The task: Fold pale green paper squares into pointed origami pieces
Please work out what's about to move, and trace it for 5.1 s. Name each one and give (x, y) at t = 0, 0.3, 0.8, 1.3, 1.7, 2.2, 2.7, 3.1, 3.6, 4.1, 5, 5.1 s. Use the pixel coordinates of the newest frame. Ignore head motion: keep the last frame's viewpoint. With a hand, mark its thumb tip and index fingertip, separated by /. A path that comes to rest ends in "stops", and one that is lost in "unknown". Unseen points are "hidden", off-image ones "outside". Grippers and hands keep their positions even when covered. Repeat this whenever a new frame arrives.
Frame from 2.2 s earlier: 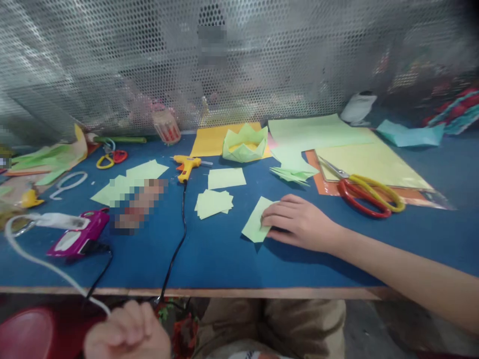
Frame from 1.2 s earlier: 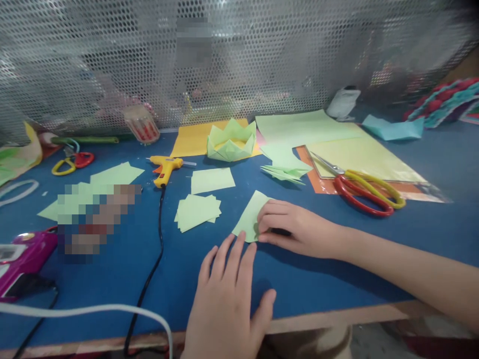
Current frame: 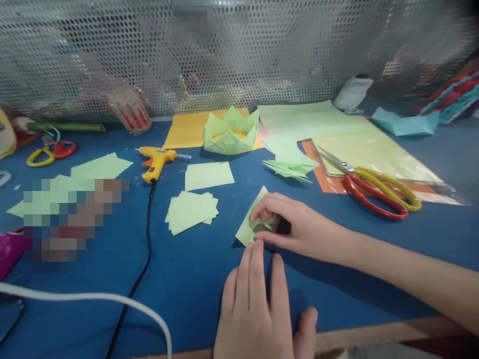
pale green origami paper: (257, 219) (256, 219) (258, 222) (258, 223) (257, 224) (262, 235) (288, 260) (287, 262) (287, 262) (290, 262) stops
left hand: (299, 296)/(281, 257) (303, 298)/(282, 257) (307, 299)/(283, 256) (301, 296)/(283, 255) (306, 295)/(284, 253) (303, 298)/(293, 267) (268, 302)/(269, 255) (266, 300)/(272, 258) (265, 298)/(272, 256) (262, 299)/(270, 252) (261, 295)/(262, 239) (263, 297)/(263, 241)
right hand: (258, 234)/(256, 227) (263, 232)/(252, 227) (267, 228)/(245, 207) (263, 224)/(240, 216) (263, 223)/(241, 215) (267, 219)/(260, 226) (274, 233)/(259, 231) (269, 229)/(258, 230) (270, 234)/(262, 234) (277, 241)/(267, 242) (281, 232)/(271, 237) (280, 228)/(268, 227)

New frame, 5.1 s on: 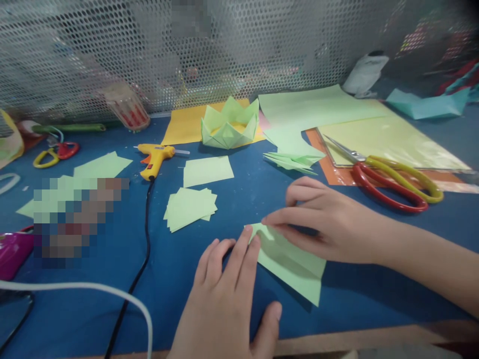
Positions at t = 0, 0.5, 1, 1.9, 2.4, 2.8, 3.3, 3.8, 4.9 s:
left hand: (261, 295)/(260, 239) (261, 296)/(262, 242) (262, 294)/(252, 241) (265, 294)/(245, 240) (267, 294)/(246, 240) (265, 290)/(249, 236) (265, 290)/(249, 238) (267, 292)/(255, 243) (267, 295)/(255, 243)
right hand: (277, 224)/(265, 224) (268, 229)/(267, 233) (260, 231)/(257, 232) (265, 232)/(255, 238) (268, 243)/(264, 247) (270, 242)/(257, 235) (276, 246)/(272, 251) (265, 234)/(259, 237) (278, 246)/(270, 245)

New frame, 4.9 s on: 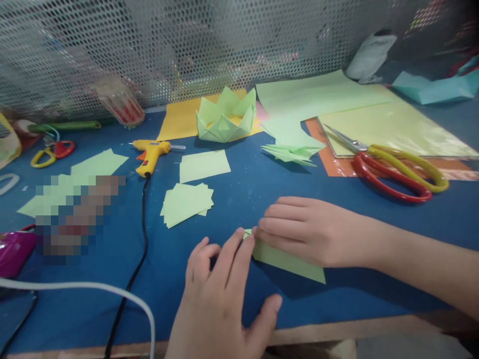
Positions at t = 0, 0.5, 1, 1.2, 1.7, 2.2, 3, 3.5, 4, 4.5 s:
pale green origami paper: (287, 255) (287, 256) (287, 256) (288, 256) (265, 217) (258, 209) (254, 211) stops
left hand: (262, 288)/(250, 238) (262, 289)/(250, 238) (263, 289)/(254, 238) (263, 291)/(254, 239) (263, 288)/(248, 236) (265, 291)/(247, 238) (261, 285)/(251, 242) (258, 281)/(246, 245) (255, 280)/(242, 243) (263, 285)/(246, 242)
right hand: (271, 240)/(265, 239) (277, 239)/(270, 244) (275, 240)/(269, 240) (277, 238)/(268, 238) (275, 249)/(298, 241) (264, 242)/(253, 237) (260, 230)/(257, 234) (253, 226)/(258, 234) (250, 225)/(258, 233) (250, 226)/(262, 229)

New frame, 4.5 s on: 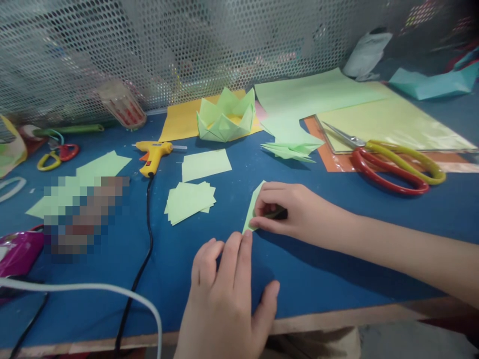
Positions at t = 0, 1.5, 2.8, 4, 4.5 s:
pale green origami paper: (255, 205) (263, 205) (266, 207) (279, 260) (279, 265)
left hand: (266, 276)/(249, 236) (259, 273)/(254, 228) (266, 284)/(265, 244) (277, 289)/(274, 256) (274, 290)/(269, 253)
right hand: (252, 220)/(264, 223) (277, 205)/(269, 206) (271, 195)/(263, 181) (280, 225)/(269, 204) (279, 232)/(272, 235)

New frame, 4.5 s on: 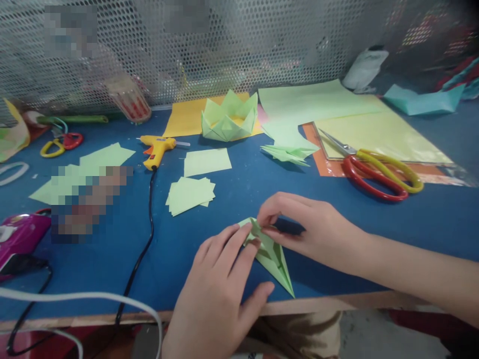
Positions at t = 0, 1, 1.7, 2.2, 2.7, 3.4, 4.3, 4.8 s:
left hand: (263, 275)/(261, 244) (263, 270)/(263, 246) (261, 270)/(263, 245) (267, 271)/(267, 228) (265, 270)/(265, 228) (267, 268)/(265, 228) (270, 275)/(254, 240) (265, 271)/(255, 242)
right hand: (271, 224)/(264, 226) (272, 226)/(255, 232) (270, 231)/(250, 231) (282, 228)/(245, 215) (285, 224)/(255, 207) (273, 246)/(251, 213) (272, 268)/(263, 239) (258, 243)/(260, 241)

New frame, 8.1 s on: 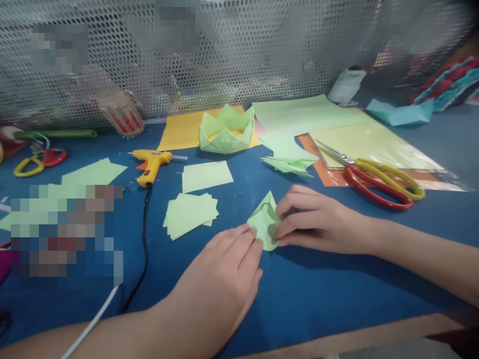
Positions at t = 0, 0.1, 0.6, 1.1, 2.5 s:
left hand: (262, 264)/(264, 244) (261, 269)/(265, 247) (260, 270)/(266, 245) (262, 275)/(265, 251) (263, 260)/(269, 244)
right hand: (279, 240)/(278, 240) (277, 238)/(278, 239) (274, 229)/(281, 237) (274, 230)/(280, 236) (285, 235)/(282, 239)

